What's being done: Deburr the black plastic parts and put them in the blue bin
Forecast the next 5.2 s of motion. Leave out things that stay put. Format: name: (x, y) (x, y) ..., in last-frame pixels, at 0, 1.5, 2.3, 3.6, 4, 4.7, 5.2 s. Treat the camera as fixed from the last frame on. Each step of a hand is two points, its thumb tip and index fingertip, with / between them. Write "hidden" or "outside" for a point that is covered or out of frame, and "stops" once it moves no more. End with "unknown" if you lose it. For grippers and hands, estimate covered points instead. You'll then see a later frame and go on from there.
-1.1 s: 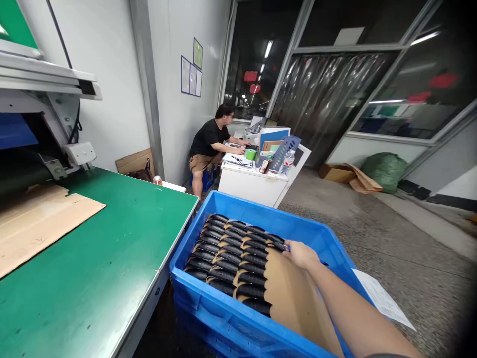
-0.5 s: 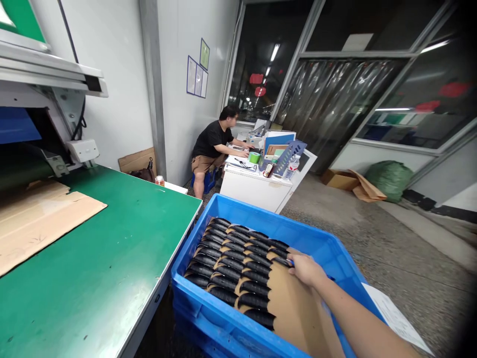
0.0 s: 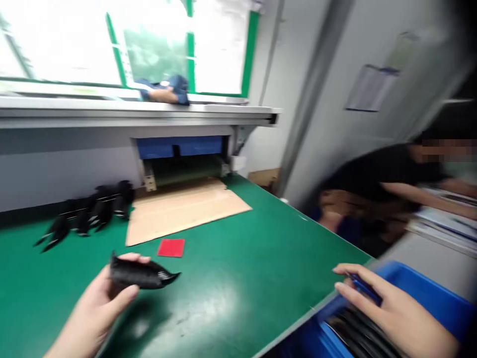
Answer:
blue utility knife: (364, 288) (168, 236) (170, 233) (144, 267) (159, 262) (145, 273) (166, 263)
curved black plastic part: (134, 273) (100, 270) (99, 269) (105, 265) (94, 267) (111, 284) (111, 275)
curved black plastic part: (165, 277) hidden hidden hidden (135, 273) (141, 304) (160, 296)
left hand: (133, 280)/(132, 258) (102, 274)/(102, 260) (100, 274)/(100, 259) (111, 264)/(111, 255) (88, 257)/(99, 251) (129, 292)/(138, 280) (128, 272)/(134, 264)
right hand: (309, 277)/(305, 262) (123, 276)/(149, 264) (121, 275)/(148, 258) (124, 273)/(133, 270) (155, 278)/(152, 264) (149, 269)/(135, 271) (174, 287)/(151, 274)

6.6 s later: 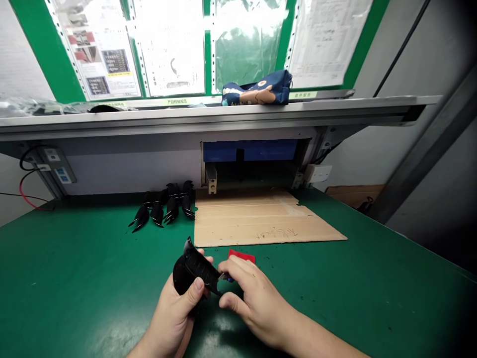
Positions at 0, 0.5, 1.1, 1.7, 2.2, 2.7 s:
blue utility knife: (228, 277) (227, 272) (227, 280) (238, 285) (260, 309) (225, 306)
curved black plastic part: (201, 268) (200, 271) (203, 276) (202, 277) (202, 275) (197, 278)
left hand: (200, 273)/(198, 254) (196, 278)/(193, 255) (199, 284)/(198, 259) (196, 284)/(196, 259) (196, 280)/(193, 256) (180, 260)/(190, 256)
right hand: (221, 302)/(217, 277) (227, 294)/(221, 274) (231, 300)/(229, 292) (228, 302)/(237, 295) (231, 298)/(237, 297) (202, 315)/(210, 302)

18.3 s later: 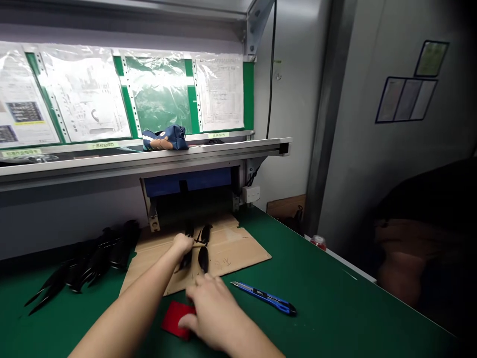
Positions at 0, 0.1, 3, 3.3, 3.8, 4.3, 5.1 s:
red sanding pad: (177, 319) (177, 319) outside outside outside outside (130, 353)
black plastic parts joined on a sprue: (196, 245) (193, 241) outside outside outside outside outside
left hand: (198, 235)/(194, 236) (193, 231)/(191, 233) outside outside outside (101, 354)/outside outside
right hand: (177, 323)/(189, 297) (165, 349)/(177, 311) outside outside outside outside/(104, 353) (114, 356)/outside

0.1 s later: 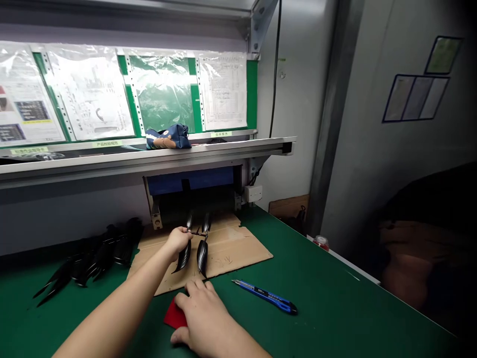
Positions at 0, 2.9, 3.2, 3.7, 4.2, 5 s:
red sanding pad: (176, 314) outside (121, 357) outside (125, 355) (132, 347)
black plastic parts joined on a sprue: (195, 240) outside outside outside outside outside
left hand: (195, 230)/(193, 232) outside outside outside (104, 348)/outside outside
right hand: (167, 344)/(178, 308) outside outside outside outside/(108, 346) (117, 349)/outside

